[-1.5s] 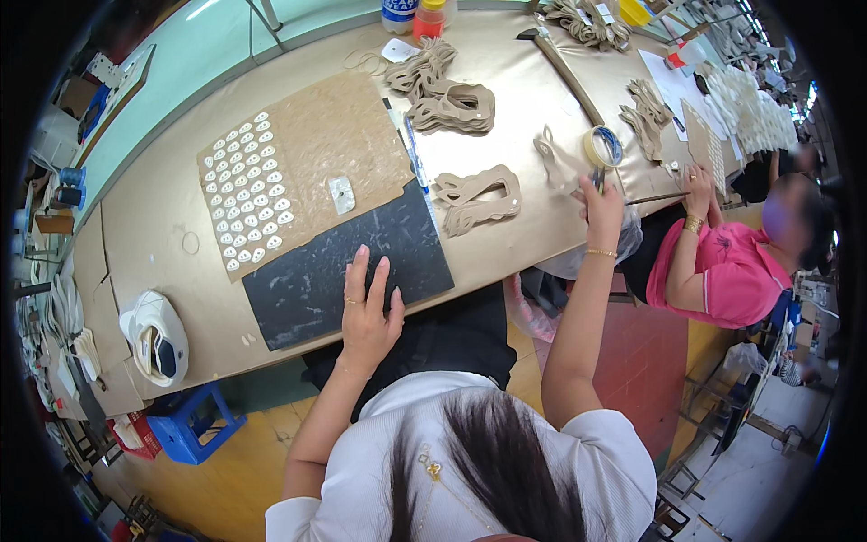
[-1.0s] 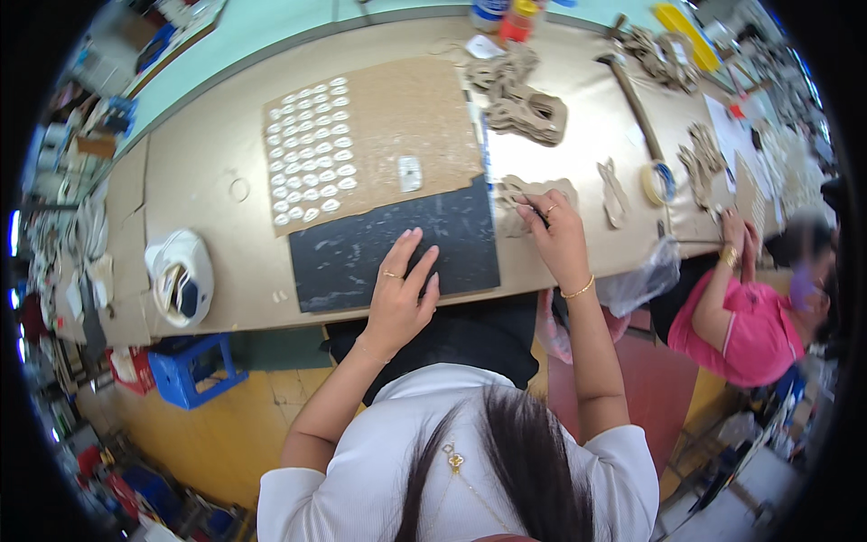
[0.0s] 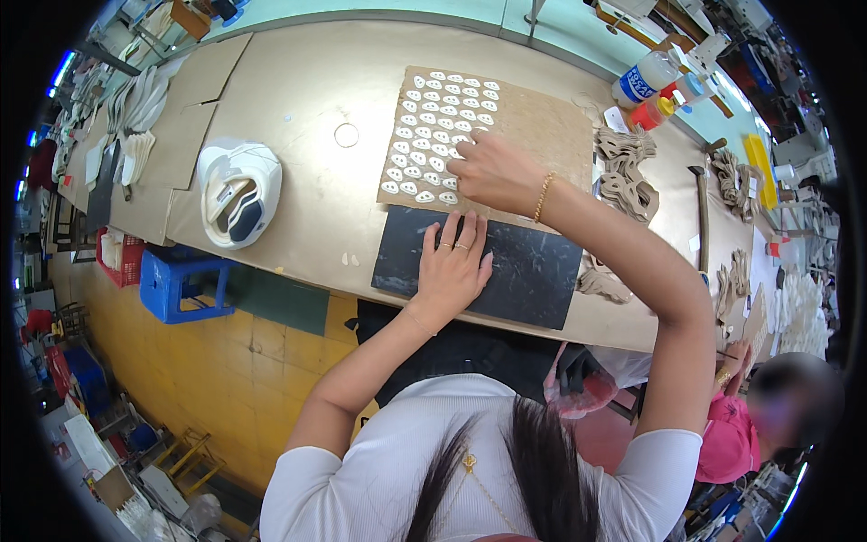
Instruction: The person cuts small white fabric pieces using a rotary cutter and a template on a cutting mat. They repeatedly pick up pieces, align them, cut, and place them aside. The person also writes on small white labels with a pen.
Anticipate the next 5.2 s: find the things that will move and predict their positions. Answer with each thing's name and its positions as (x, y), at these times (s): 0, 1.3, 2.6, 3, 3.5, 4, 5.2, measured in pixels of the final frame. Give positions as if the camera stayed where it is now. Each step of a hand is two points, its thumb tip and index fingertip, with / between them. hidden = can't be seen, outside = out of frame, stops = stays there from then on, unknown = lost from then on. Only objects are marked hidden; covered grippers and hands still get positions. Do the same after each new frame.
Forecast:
thread snips with blue-green handle: hidden hidden (565, 216) (604, 298) (603, 303) (634, 292) (538, 278)
small white oval piece with holes: (447, 198) (471, 186) (519, 271) stops
wavy beige fabric strip: hidden hidden hidden hidden (595, 283) (595, 283) (522, 279)
left hand: (486, 256)/(481, 220) (488, 252)/(481, 216) (506, 290)/(518, 274) (496, 288)/(513, 273) (492, 288)/(513, 275) (491, 291)/(508, 282) (490, 304)/(508, 280)
right hand: (476, 182)/(481, 183) (471, 171)/(478, 173) (570, 232)/(570, 219) (607, 290)/(604, 277) (606, 293)/(604, 286) (611, 279)/(613, 274) (522, 274)/(533, 271)

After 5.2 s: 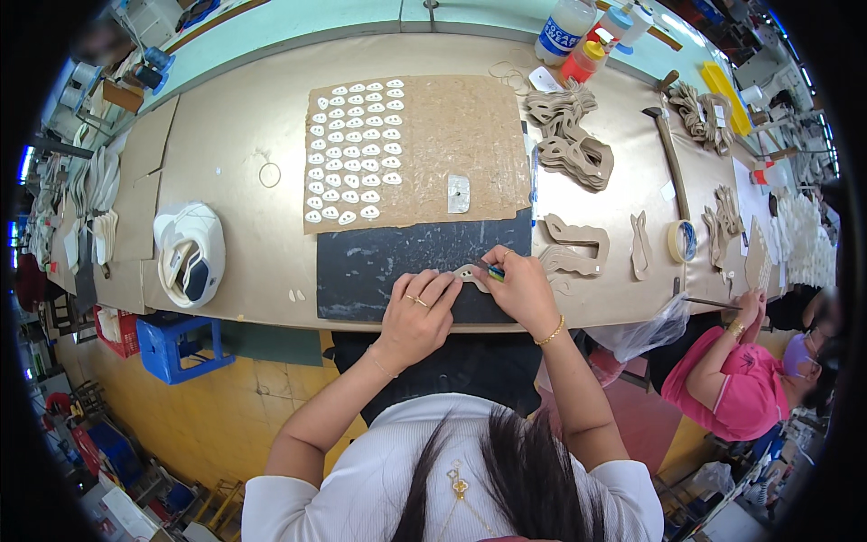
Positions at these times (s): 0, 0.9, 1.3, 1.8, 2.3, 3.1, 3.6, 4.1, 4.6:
thread snips with blue-green handle: (492, 271) (498, 268) (497, 267) (497, 259) (493, 257) (591, 269) (567, 294) (553, 282) hidden
wavy beige fabric strip: (475, 275) (476, 275) (474, 272) (476, 273) (478, 275) (498, 278) (496, 276) (494, 279) (513, 297)
left hand: (446, 310)/(456, 281) (450, 309)/(460, 281) (451, 311)/(460, 283) (451, 311)/(462, 279) (454, 312)/(464, 283) (445, 322)/(467, 289) (447, 299)/(442, 270) (460, 301)/(468, 272) (485, 324)/(483, 283)
right hand: (472, 271)/(485, 265) (481, 275)/(497, 266) (479, 272)/(497, 265) (480, 271)/(496, 258) (477, 270)/(495, 260) (562, 258)/(567, 256) (537, 280)/(543, 269) (526, 271)/(529, 267) (542, 295)/(543, 280)

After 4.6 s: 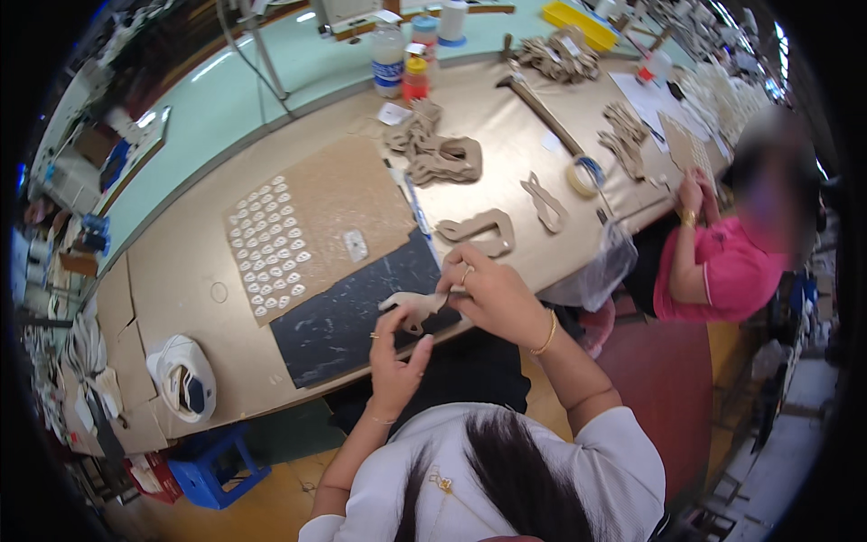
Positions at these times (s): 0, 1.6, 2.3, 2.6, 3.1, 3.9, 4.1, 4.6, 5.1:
thread snips with blue-green handle: hidden (563, 219) (468, 205) stops
wavy beige fabric strip: (417, 305) (535, 208) stops
blue and white pen: (417, 207) (417, 207) (418, 192) (427, 215) (405, 303) (401, 292) (407, 285) (425, 279) (443, 280)
small white paper label: hidden hidden hidden hidden hidden outside (292, 65) (387, 315) (383, 313)
left hand: (425, 338)/(406, 305) (402, 336)/(397, 312) (362, 305)/(360, 282) (288, 154)/(293, 124) (271, 16)/(263, 6) outside (276, 76)/(280, 57) (380, 343)/(384, 326) (397, 355)/(387, 326)
right hand: (450, 292)/(443, 279) (546, 218)/(558, 208) (421, 202)/(430, 196) (422, 221)/(430, 219) (393, 306)/(390, 298) (393, 301)/(392, 275) (401, 297)/(418, 249) (409, 282)/(425, 267) (400, 277)/(415, 282)

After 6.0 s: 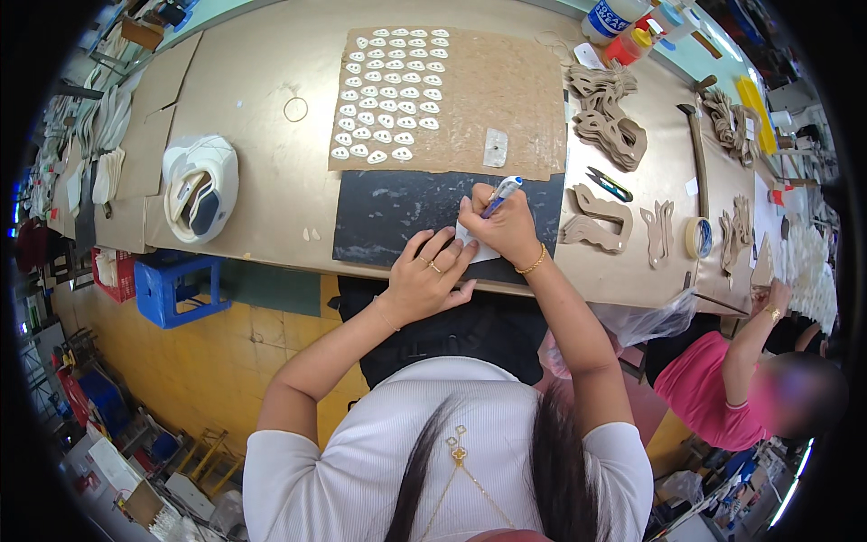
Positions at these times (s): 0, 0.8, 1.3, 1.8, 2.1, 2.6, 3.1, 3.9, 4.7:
blue and white pen: (497, 199) (504, 185) (491, 190) (495, 187) (490, 191) (495, 186) (533, 175) (523, 295) (519, 225)
small white paper label: (470, 238) (469, 237) (464, 238) (464, 236) (463, 237) (465, 235) (466, 231) (421, 217) (421, 217)
left hand: (468, 279)/(473, 244) (463, 278)/(470, 246) (461, 278)/(467, 245) (460, 277)/(467, 245) (461, 277)/(467, 245) (461, 277)/(467, 244) (461, 245)/(456, 217) (471, 299)/(481, 263) (472, 282)/(485, 256)
right hand: (459, 203)/(483, 214) (462, 200)/(488, 211) (462, 205)/(487, 213) (462, 202)/(487, 211) (461, 205)/(485, 212) (464, 202)/(486, 208) (495, 169)/(509, 193) (495, 269)/(508, 244) (482, 216)/(504, 232)

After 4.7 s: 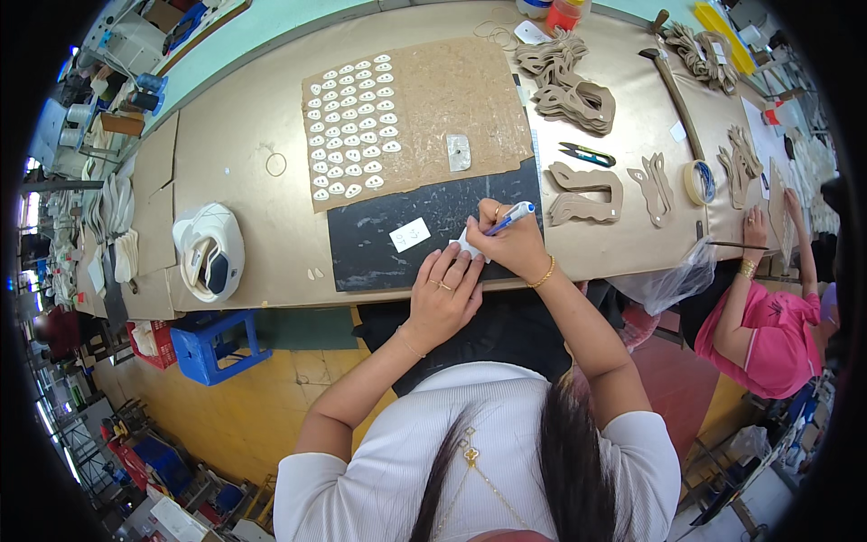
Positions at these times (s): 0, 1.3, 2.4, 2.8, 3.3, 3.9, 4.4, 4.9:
blue and white pen: (505, 220) (523, 224) (547, 208) (505, 205) (502, 209) (503, 210) (515, 215) (519, 211)
small white paper label: (467, 245) (474, 244) (439, 236) (411, 235) stops
left hand: (476, 285)/(480, 257) (475, 285)/(481, 263) (431, 235)/(422, 229) (478, 290)/(473, 254) (482, 286)/(474, 249) (480, 286)/(482, 254) stops
right hand: (466, 220)/(492, 230) (483, 224)/(505, 233) (492, 204)/(515, 221) (462, 217)/(490, 222) (461, 220)/(487, 224) (463, 217)/(488, 222) (475, 224)/(500, 229) (479, 221)/(501, 225)

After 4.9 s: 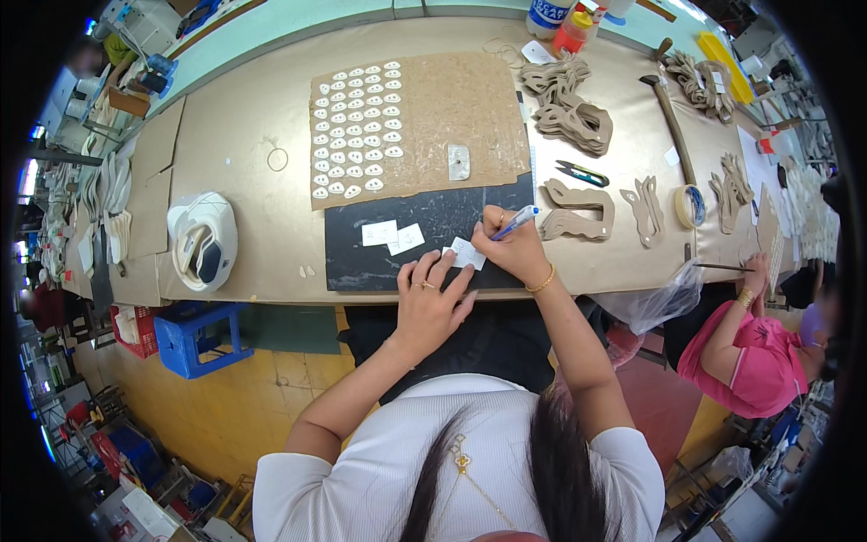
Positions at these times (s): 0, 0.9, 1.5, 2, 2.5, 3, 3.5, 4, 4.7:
blue and white pen: (512, 224) (495, 258) (490, 242) outside outside (446, 239) (406, 274) (405, 277) (575, 243)
small white paper label: (405, 240) (410, 238) (406, 243) (412, 244) (416, 249) (391, 243) hidden hidden (567, 199)
small white paper label: (467, 253) (460, 258) (453, 216) outside hidden hidden hidden hidden hidden
left hand: (467, 295)/(470, 268) (405, 248)/(395, 234) (407, 257)/(394, 234) (418, 260)/(400, 240) (419, 260)/(406, 244) (392, 250)/(384, 241) (388, 258)/(387, 229) (385, 256)/(385, 246) (448, 255)/(436, 217)
right hand: (473, 232)/(494, 236) (470, 251)/(477, 223) (465, 221)/(468, 210) outside outside (413, 219)/(420, 192) (377, 263)/(381, 239) (391, 265)/(388, 241) (580, 208)/(588, 200)

